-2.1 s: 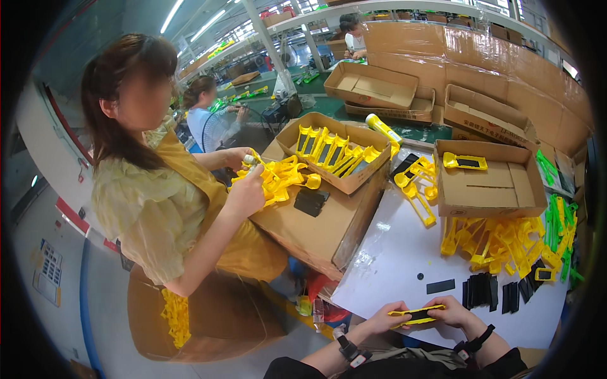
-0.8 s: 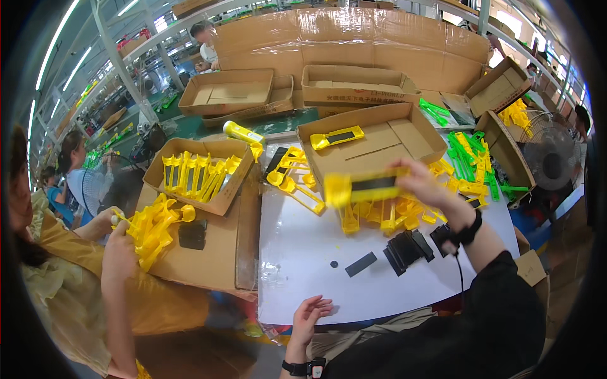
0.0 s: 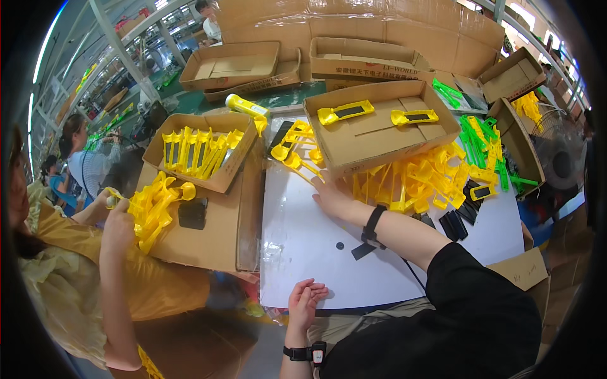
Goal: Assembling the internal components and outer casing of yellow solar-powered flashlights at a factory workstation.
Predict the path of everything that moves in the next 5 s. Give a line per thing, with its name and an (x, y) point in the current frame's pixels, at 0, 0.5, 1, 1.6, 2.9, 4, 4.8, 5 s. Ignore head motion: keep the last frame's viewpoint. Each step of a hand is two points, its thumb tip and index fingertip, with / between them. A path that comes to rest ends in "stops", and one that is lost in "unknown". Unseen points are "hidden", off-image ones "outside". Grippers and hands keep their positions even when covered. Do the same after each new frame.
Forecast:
yellow flashlight casing: (306, 171) (328, 284) (311, 270) (328, 270) stops
black rectangular solar panel: (363, 250) (363, 250) (366, 246) (333, 269) stops
left hand: (307, 288)/(313, 280) (312, 288)/(313, 277) (305, 282)/(300, 276) (326, 278)/(326, 272) (327, 281)/(325, 273) stops
right hand: (317, 198)/(317, 185) (362, 277)/(354, 270) (375, 250)/(376, 242) (345, 262)/(348, 256) (346, 260)/(348, 257) (350, 258)/(352, 255) (346, 261)/(350, 257) (344, 261)/(348, 258)

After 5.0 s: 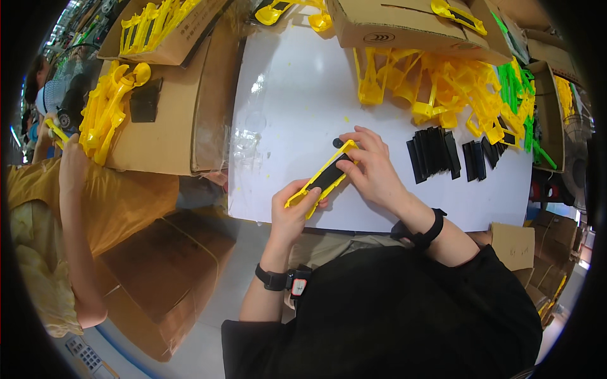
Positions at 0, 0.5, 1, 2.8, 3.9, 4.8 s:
yellow flashlight casing: (322, 177) (322, 189) (320, 189) (320, 173) (324, 200) (422, 10)
black rectangular solar panel: (328, 175) (327, 187) (326, 187) (322, 178) hidden (425, 6)
left hand: (317, 189)/(318, 182) (316, 197)/(318, 187) (317, 195)/(321, 184) (345, 202)/(337, 186) (331, 208)/(324, 196) (300, 214)/(308, 213)
right hand: (342, 166)/(347, 162) (344, 175)/(341, 161) (341, 176)/(333, 175) (348, 198)/(337, 194) (346, 214)/(346, 199) (469, 22)/(476, 3)

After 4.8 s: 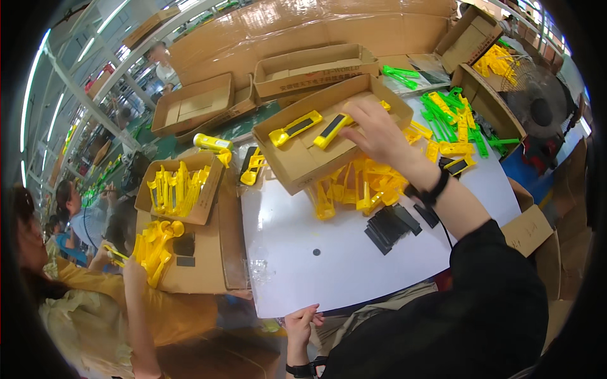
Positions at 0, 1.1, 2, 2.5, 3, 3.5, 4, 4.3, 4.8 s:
yellow flashlight casing: (322, 202) (322, 202) (323, 209) (323, 238) (320, 251) stops
black rectangular solar panel: hidden hidden hidden (403, 212) (354, 245) (352, 229) (327, 248) (327, 248) (322, 250)
left hand: (309, 306)/(316, 305) (296, 284)/(291, 275) (328, 222)/(323, 214) (316, 245)/(322, 246) (327, 261)/(321, 252) (307, 263)/(307, 259) (315, 261)/(314, 258) stops
right hand: (344, 134)/(341, 116) (392, 251)/(398, 230) (411, 223)/(418, 212) (409, 218)/(412, 211) (358, 248)/(354, 245) (363, 231)/(360, 225) (331, 248)/(333, 238) (332, 245)/(333, 238) (330, 245)/(336, 233)

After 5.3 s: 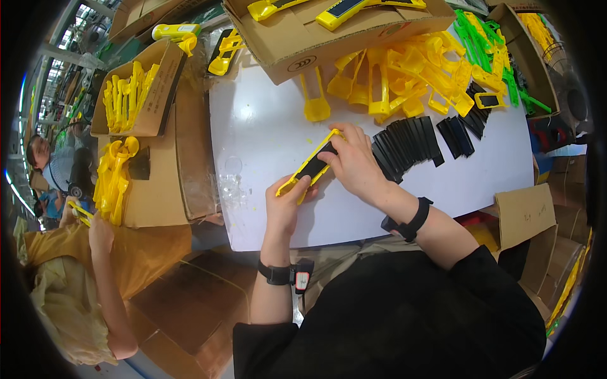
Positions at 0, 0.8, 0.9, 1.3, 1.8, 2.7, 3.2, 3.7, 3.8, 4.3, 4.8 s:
yellow flashlight casing: (310, 166) (311, 166) (310, 166) (309, 166) (310, 167) (313, 175) (313, 178) (316, 196) (311, 194) (307, 178) (286, 176)
black rectangular solar panel: (317, 163) (319, 163) (319, 162) (319, 164) (318, 165) (318, 172) (319, 176) (317, 180) (317, 181) (322, 162) (374, 155)
left hand: (307, 178)/(310, 176) (302, 177)/(302, 169) (301, 178)/(302, 171) (301, 178)/(303, 174) (305, 179)/(308, 178) (302, 185)/(305, 180) (307, 184)/(309, 179) (299, 201)/(305, 190) (296, 190)/(290, 156) (306, 182)/(300, 167) (273, 172)/(254, 165)
right hand: (323, 156)/(331, 147) (330, 157)/(335, 149) (330, 156)/(335, 148) (329, 157)/(333, 149) (325, 158)/(335, 153) (335, 150)/(344, 121) (331, 164)/(324, 163) (336, 176)/(324, 190) (328, 189)/(313, 191) (329, 189)/(320, 174) (363, 179)/(367, 190)

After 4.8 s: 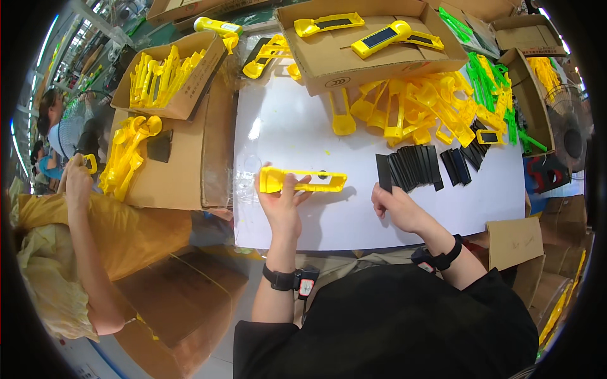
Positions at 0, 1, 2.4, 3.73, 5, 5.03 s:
yellow flashlight casing: (303, 181) (320, 195) (321, 192) (320, 203) (328, 49) (327, 47)
black rectangular solar panel: (384, 173) (332, 191) (326, 192) (320, 206) hidden hidden
left hand: (292, 175)/(273, 167) (311, 199)/(305, 190) (316, 199)/(315, 196) (317, 206)/(317, 204) (323, 59)/(307, 39) (322, 58)/(302, 37)
right hand: (372, 193)/(374, 204) (346, 187)/(345, 180) (342, 185)/(349, 179) (340, 193)/(333, 193) (261, 280)/(274, 256) (263, 286)/(277, 262)

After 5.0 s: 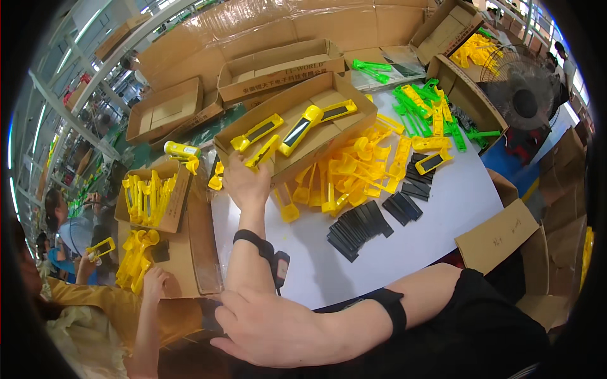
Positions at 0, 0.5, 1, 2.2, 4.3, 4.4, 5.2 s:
yellow flashlight casing: hidden hidden hidden (331, 275) (306, 267) stops
left hand: (259, 166)/(240, 153) (230, 161)/(217, 162) (220, 192)/(215, 195) (312, 280)/(314, 270) (303, 275)/(301, 268) (303, 275)/(301, 268) (302, 269)/(302, 264)
right hand: (225, 326)/(234, 313) (221, 311)/(230, 294) (239, 373)/(249, 355) (361, 252)/(359, 248) (317, 260)/(324, 256) stops

